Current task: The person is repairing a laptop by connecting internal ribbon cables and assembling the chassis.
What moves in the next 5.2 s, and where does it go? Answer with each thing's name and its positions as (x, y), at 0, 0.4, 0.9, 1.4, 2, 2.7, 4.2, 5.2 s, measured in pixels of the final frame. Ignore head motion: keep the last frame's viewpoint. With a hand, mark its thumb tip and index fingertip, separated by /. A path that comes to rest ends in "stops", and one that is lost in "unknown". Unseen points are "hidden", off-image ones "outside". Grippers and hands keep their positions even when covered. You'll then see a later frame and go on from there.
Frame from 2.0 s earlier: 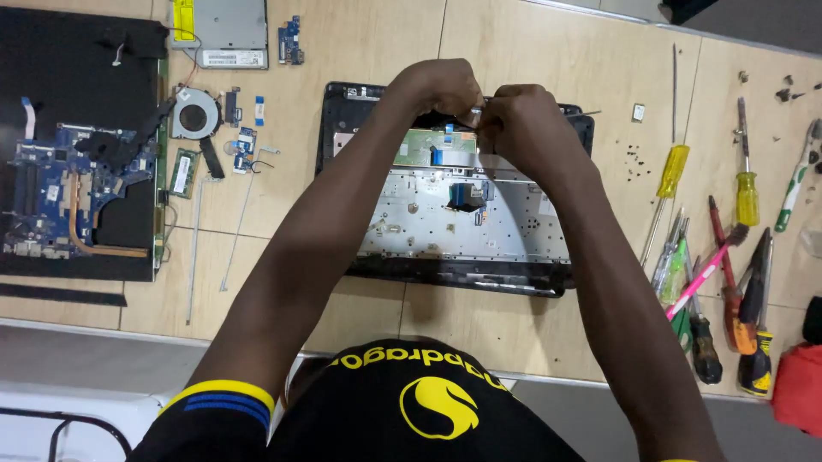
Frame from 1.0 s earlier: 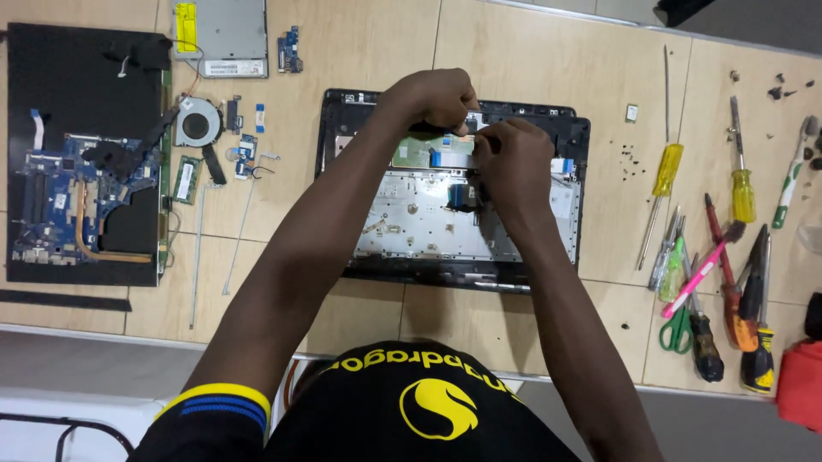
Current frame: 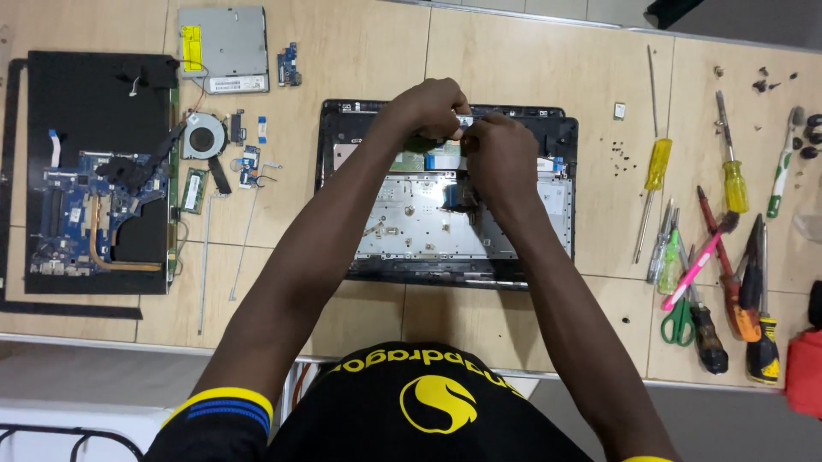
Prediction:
thin metal tool: hidden hidden hidden hidden hidden (549, 140) (562, 162) hidden
left hand: (455, 136)/(465, 122) (451, 133)/(463, 123) (453, 135)/(464, 123) (456, 136)/(463, 119) (454, 133)/(455, 133) (436, 121)/(443, 117) (463, 133)/(457, 128) (460, 131)/(455, 128)
right hand: (478, 144)/(466, 145) (477, 142)/(467, 146) (474, 141)/(467, 143) (471, 138)/(464, 138) (464, 131)/(476, 148) (485, 138)/(479, 144) (476, 147)/(471, 140) (475, 154)/(471, 154)

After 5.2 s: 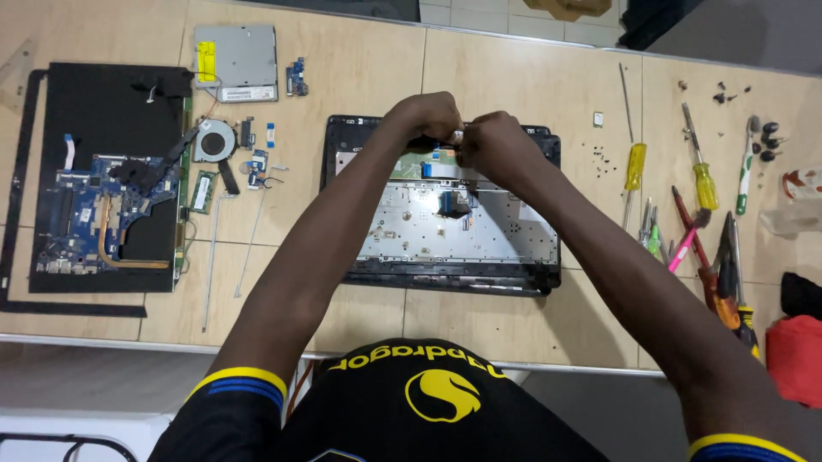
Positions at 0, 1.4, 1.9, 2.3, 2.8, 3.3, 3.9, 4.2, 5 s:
laptop palmrest with silver keyboard plate: (439, 203) (437, 209) (441, 203) (450, 212) (465, 202) (407, 183) (231, 184) (213, 185) (210, 186)
left hand: (455, 137)/(450, 135) (457, 133)/(464, 141) (452, 124)/(464, 135) (392, 98)/(377, 112) (360, 176)/(329, 157) (352, 249)/(255, 224) (219, 283)/(149, 317) (211, 280)/(151, 314) (212, 281)/(155, 307)
right hand: (471, 152)/(467, 152) (556, 145)/(562, 157) (558, 179)/(557, 200) (566, 189)/(559, 204) (582, 189)/(581, 193) (511, 95)/(509, 95) (234, 35)/(232, 33) (195, 36)/(193, 18) (193, 55)/(211, 62)

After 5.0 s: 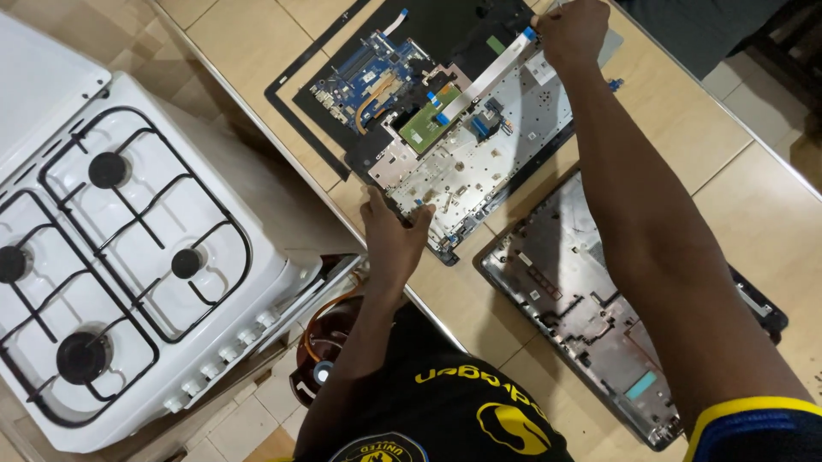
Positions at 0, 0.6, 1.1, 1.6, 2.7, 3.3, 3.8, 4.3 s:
black laptop bottom case: (610, 302) (610, 302) (610, 302) (610, 302) (621, 298) (642, 296) (656, 306) (657, 310)
left hand: (432, 205)/(369, 186) (408, 197)/(370, 185) (415, 197)/(365, 186) (479, 194)/(460, 164) (573, 255)/(561, 204) (585, 239)/(578, 201) (574, 219)/(574, 197) (566, 209)/(580, 203)
right hand: (538, 15)/(546, 31) (537, 18)/(547, 36) (554, 16)/(569, 38) (763, 47)/(748, 51) (699, 379)/(725, 393) (737, 392)/(743, 395) (807, 405)/(778, 409) outside/(812, 410)

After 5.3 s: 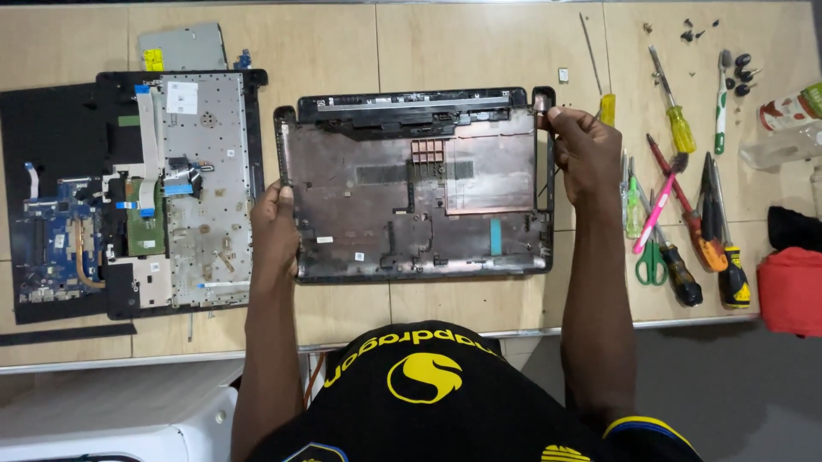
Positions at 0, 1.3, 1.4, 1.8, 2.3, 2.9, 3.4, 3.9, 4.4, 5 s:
black laptop bottom case: (417, 190) (412, 185) (410, 181) (416, 170) stops
left hand: (285, 192)/(297, 176) (281, 187)/(280, 164) (283, 181)/(277, 157) (294, 170)/(291, 155) (296, 172)/(288, 155) (377, 134)/(378, 117) (412, 116)/(412, 98) stops
right hand: (554, 113)/(550, 114) (536, 116)/(533, 120) (531, 115)/(531, 117) (530, 117)/(532, 117) (524, 119)/(526, 116) (504, 131)/(505, 126) (444, 116)/(443, 102) (436, 111)/(437, 106) stops

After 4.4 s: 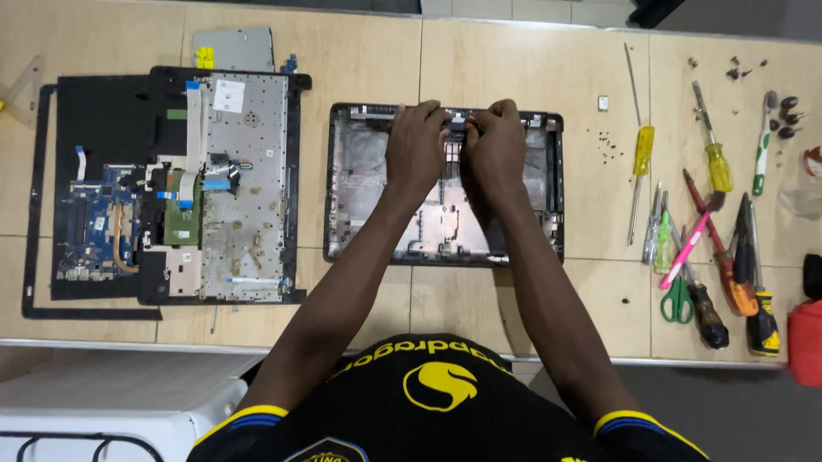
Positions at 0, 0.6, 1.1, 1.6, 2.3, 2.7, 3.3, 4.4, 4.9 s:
black laptop bottom case: (446, 186) (446, 188) (445, 188) (445, 189) (458, 228) (466, 233) (539, 135) (457, 177) (458, 178)
left hand: (449, 127)/(449, 118) (451, 126)/(452, 115) (415, 123)/(414, 99) (381, 131)/(379, 119) (383, 160)/(384, 158) (353, 147)/(340, 132) (327, 171)/(326, 153) (337, 171)/(334, 166) (387, 165)/(384, 147)
right hand: (470, 128)/(470, 123) (472, 128)/(469, 124) (478, 128)/(475, 123) (482, 129)/(483, 120) (510, 167)/(492, 154) (525, 174)/(508, 161) (618, 85)/(600, 78) (500, 109)/(493, 111) (499, 123)/(496, 118)

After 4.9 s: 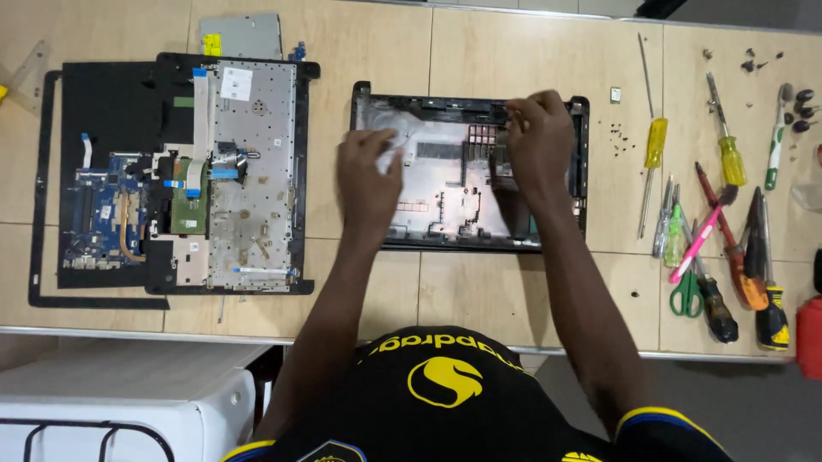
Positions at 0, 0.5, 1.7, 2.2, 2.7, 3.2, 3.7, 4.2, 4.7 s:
laptop palmrest with silver keyboard plate: (229, 173) (229, 173) (211, 193) (213, 188) (212, 190) (204, 203) (396, 156) (474, 158) (465, 169)
left hand: (397, 158)/(395, 139) (392, 184)/(369, 155) (235, 298)/(200, 312) (215, 299)/(210, 304) (205, 302)/(198, 301) (182, 328)/(166, 322) (283, 183)/(264, 156) (366, 156)/(351, 142) (358, 175)/(340, 164)
right hand: (511, 115)/(508, 110) (590, 224)/(601, 221) (266, 87)/(239, 74) (252, 70)/(246, 59) (254, 71)/(256, 68) (246, 80)/(274, 78) (508, 123)/(534, 127) (572, 163)/(593, 169) (559, 161)/(581, 166)

